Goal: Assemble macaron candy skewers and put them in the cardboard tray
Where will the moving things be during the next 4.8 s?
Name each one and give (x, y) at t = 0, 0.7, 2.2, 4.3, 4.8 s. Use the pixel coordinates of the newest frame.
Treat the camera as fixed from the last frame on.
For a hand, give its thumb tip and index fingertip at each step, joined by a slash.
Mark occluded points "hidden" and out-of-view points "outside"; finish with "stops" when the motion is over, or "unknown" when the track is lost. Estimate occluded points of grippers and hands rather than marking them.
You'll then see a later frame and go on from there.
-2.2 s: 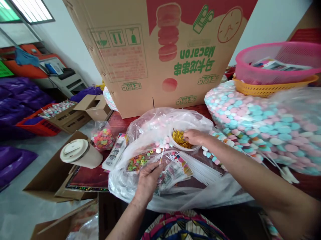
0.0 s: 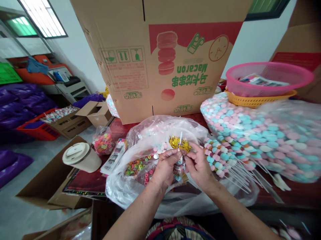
wrapped pastel candy skewer: (179, 168) (184, 179) (179, 190) hidden hidden
gold twist tie: (182, 153) hidden (188, 170) hidden hidden
right hand: (185, 158)/(183, 148) (192, 164)/(183, 152) (188, 174)/(192, 182) (256, 190)/(249, 183) (185, 166)/(186, 166)

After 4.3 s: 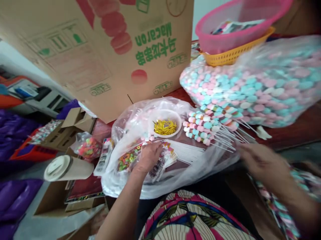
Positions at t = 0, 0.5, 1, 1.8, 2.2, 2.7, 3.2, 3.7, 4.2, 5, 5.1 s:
pastel candy skewer: hidden hidden hidden (217, 111) (197, 124) (191, 148) (181, 160) (183, 163) (180, 157) (177, 164) (178, 162)
clear printed candy wrapper: (163, 159) (165, 155) (166, 149) (166, 146) (164, 147) (168, 155) (173, 163) (175, 166) (173, 159) (169, 163) (171, 164)
left hand: (162, 146)/(164, 145) (160, 151)/(161, 155) (174, 152)/(172, 157) (162, 151)/(166, 154) (157, 153)/(162, 151) (162, 156)/(165, 157) (186, 175)/(183, 169) (189, 185)/(186, 175) (183, 178)/(178, 146) (176, 170)/(169, 164) (180, 169)/(173, 163)
right hand: (234, 152)/(228, 147) (169, 149)/(170, 148) (178, 141)/(188, 149) (207, 120)/(209, 123) (219, 128)/(210, 126) (221, 143)/(205, 142) (204, 149)/(200, 154) (206, 151)/(195, 153) (201, 157)/(194, 159) (203, 162)/(192, 163) (201, 159)/(193, 162)

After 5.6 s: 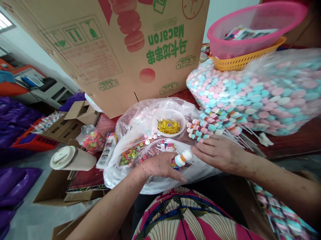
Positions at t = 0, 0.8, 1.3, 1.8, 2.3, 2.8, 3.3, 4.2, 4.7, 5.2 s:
pastel candy skewer: (180, 160) (177, 158) (173, 159) (175, 159) (173, 157) (179, 161) (178, 157) (178, 160) (177, 159) (172, 157)
clear printed candy wrapper: (174, 163) (170, 160) (164, 160) (168, 159) (169, 157) (170, 157) (170, 157) (170, 160) (174, 160) (169, 157)
left hand: (186, 183)/(183, 169) (178, 179)/(179, 144) (167, 179)/(173, 150) (161, 158)/(163, 154) (174, 163)/(169, 156) (183, 169)/(183, 154) (168, 161)/(163, 158) (178, 171)/(170, 156) (186, 172)/(176, 165) (173, 162)/(169, 158)
right hand: (202, 153)/(193, 152) (200, 154)/(192, 154) (194, 160)/(186, 160) (190, 159)/(193, 168) (195, 157)/(187, 158) (192, 160)/(188, 162) (201, 157)/(197, 160) (198, 160)/(198, 165) (191, 157)/(191, 160) (197, 158)/(204, 164)

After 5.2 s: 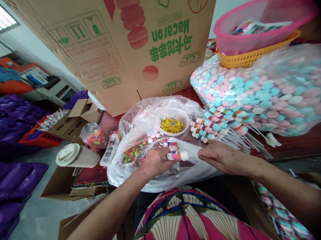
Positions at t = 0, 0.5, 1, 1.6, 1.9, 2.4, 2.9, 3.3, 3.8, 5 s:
pastel candy skewer: (175, 156) (177, 167) (173, 157) (180, 157) (175, 156) (165, 158) (168, 157) (168, 161) (155, 172) hidden
clear printed candy wrapper: (172, 156) (175, 168) (171, 158) (172, 157) (173, 157) (165, 159) (168, 159) (168, 163) (154, 174) hidden
left hand: (176, 161)/(172, 157) (185, 194)/(182, 183) (169, 166)/(173, 156) (183, 173)/(186, 149) (171, 155)/(169, 161) (164, 153)/(168, 152) (164, 152)/(167, 156) (166, 153)/(171, 158) (163, 157)/(166, 162) (165, 166)/(169, 160)
right hand: (201, 157)/(208, 164) (197, 147)/(193, 151) (195, 150)/(195, 153) (185, 164)/(186, 166) (186, 152)/(189, 158) (175, 156)/(179, 161) (171, 148)/(168, 139) (165, 151)/(166, 157) (168, 155)/(158, 153) unknown

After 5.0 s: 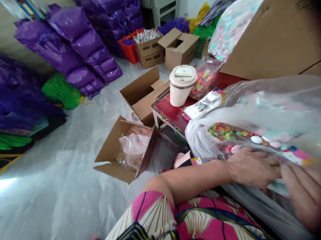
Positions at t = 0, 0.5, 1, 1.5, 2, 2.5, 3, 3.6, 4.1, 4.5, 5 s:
pastel candy skewer: hidden hidden hidden hidden hidden hidden (293, 169) (293, 175) (304, 180) (300, 180) (292, 174)
clear printed candy wrapper: hidden hidden hidden hidden hidden hidden (290, 171) (290, 176) (301, 182) (297, 182) (289, 176)
empty printed candy wrapper: (194, 161) (194, 161) (260, 121) (240, 147) hidden hidden hidden hidden hidden hidden hidden

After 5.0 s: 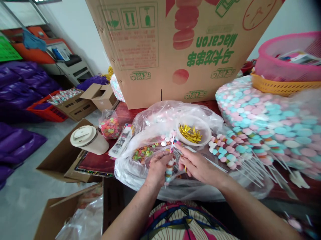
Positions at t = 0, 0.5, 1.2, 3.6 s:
pastel candy skewer: (169, 171) (171, 176) (174, 177) hidden
clear printed candy wrapper: (169, 173) (170, 179) (173, 180) hidden
gold twist tie: (186, 168) (176, 163) (177, 158) hidden
left hand: (175, 154)/(174, 156) (177, 162)/(177, 169) (178, 159)/(177, 167) (137, 148)/(136, 150)
right hand: (181, 161)/(170, 147) (177, 164)/(170, 145) (178, 163)/(179, 168) unknown

